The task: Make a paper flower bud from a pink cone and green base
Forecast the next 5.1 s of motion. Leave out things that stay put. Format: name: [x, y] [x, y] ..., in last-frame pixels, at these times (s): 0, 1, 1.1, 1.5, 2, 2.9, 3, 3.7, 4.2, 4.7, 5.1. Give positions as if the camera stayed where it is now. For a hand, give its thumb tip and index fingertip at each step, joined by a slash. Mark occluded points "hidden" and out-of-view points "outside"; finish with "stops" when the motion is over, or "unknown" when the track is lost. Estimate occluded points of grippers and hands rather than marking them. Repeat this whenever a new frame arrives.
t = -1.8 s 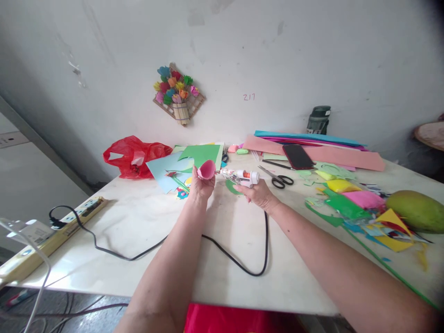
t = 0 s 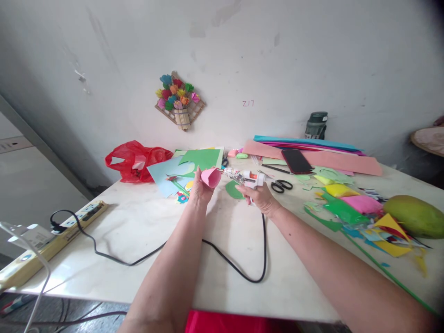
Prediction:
pink paper cone: [210, 178] [211, 177] [212, 178] [212, 178] [212, 177] [158, 141] [174, 145] [231, 160] [241, 168] [240, 171] [240, 173]
white hot glue gun: [247, 179] [244, 180] [245, 180] [246, 179] [247, 177] hidden hidden [130, 219] stops
left hand: [198, 167]/[206, 167] [200, 167]/[207, 168] [200, 167]/[207, 168] [201, 167]/[207, 169] [200, 167]/[207, 167] [135, 127]/[148, 133] [156, 128]/[165, 136] [237, 150]/[234, 152] [248, 168]/[245, 160] [247, 172]/[243, 165] [247, 171]/[242, 168]
right hand: [236, 187]/[244, 191] [233, 190]/[237, 191] [233, 190]/[239, 191] [235, 187]/[242, 190] [237, 184]/[243, 187] [157, 212]/[152, 207] unknown

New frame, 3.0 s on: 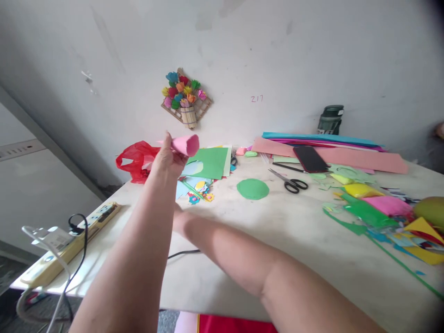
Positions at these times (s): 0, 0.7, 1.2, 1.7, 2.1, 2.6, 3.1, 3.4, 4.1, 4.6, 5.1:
pink paper cone: [185, 145] [244, 159] [253, 168] [252, 171] [252, 173] [252, 174] stops
left hand: [166, 129]/[175, 136] [250, 150]/[246, 151] [261, 168]/[257, 160] [260, 172]/[256, 164] [260, 171]/[255, 167] [262, 175]/[254, 171] [260, 176]/[255, 173] stops

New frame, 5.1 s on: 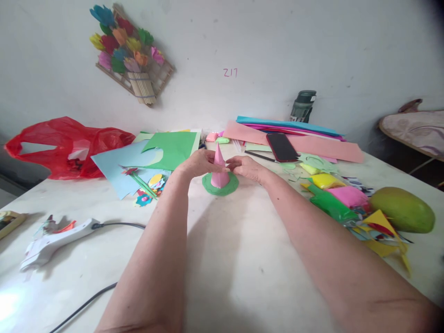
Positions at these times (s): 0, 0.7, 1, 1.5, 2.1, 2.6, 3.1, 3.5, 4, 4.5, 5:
left hand: [226, 171]/[223, 167] [225, 171]/[221, 168] [221, 170]/[215, 168] [223, 169]/[219, 168] [221, 170]/[220, 169] [225, 171]/[224, 166] [226, 157]/[221, 150] [233, 147]/[229, 145] [230, 144]/[225, 153] stops
right hand: [233, 173]/[224, 164] [217, 150]/[216, 132] [212, 151]/[206, 136] [215, 151]/[207, 139] [216, 152]/[209, 137] [228, 176]/[213, 150] unknown

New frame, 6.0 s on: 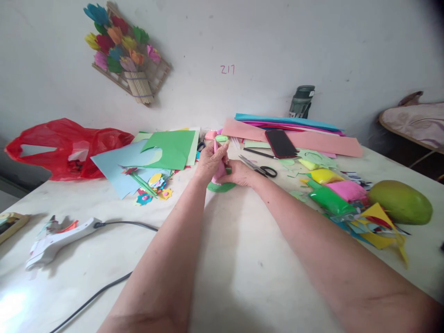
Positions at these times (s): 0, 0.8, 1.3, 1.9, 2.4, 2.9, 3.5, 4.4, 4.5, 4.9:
green paper circle: [221, 182] [221, 182] [221, 182] [221, 182] [220, 180] [222, 180] [209, 161] [222, 137] [222, 137] [221, 133]
left hand: [229, 143]/[223, 153] [229, 143]/[223, 153] [230, 143]/[223, 153] [211, 135]/[218, 144] [206, 169]/[205, 164] unknown
right hand: [218, 182]/[218, 171] [218, 182]/[219, 170] [234, 164]/[227, 160] [235, 166]/[232, 163] [233, 170]/[233, 169] [235, 170]/[231, 165] [227, 162]/[225, 159] [218, 158]/[216, 162] [218, 158]/[217, 161] [216, 157]/[219, 149]

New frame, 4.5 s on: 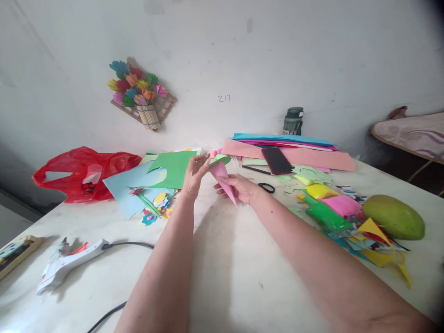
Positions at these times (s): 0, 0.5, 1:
green paper circle: [220, 162] [218, 161] [211, 161]
left hand: [208, 163]/[205, 158] [228, 175]/[225, 165] [220, 171]/[212, 160]
right hand: [218, 178]/[217, 181] [216, 179]/[218, 170] [232, 170]/[226, 158]

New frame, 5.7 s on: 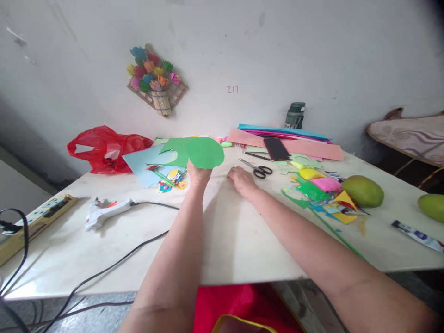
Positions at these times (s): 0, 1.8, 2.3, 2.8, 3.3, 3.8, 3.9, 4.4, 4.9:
green paper circle: [206, 153] [213, 155] [219, 159] [225, 163] [231, 166] [231, 172] [231, 172] [229, 166] [235, 175]
left hand: [213, 161]/[209, 154] [218, 162]/[216, 155] [223, 162]/[219, 156] unknown
right hand: [230, 177]/[228, 179] [239, 170]/[235, 171] [247, 166]/[245, 164] [265, 156]/[263, 156] [244, 145]/[242, 137] [230, 149]/[232, 137] [228, 149]/[232, 138] [245, 143]/[246, 135] [242, 144]/[245, 139]

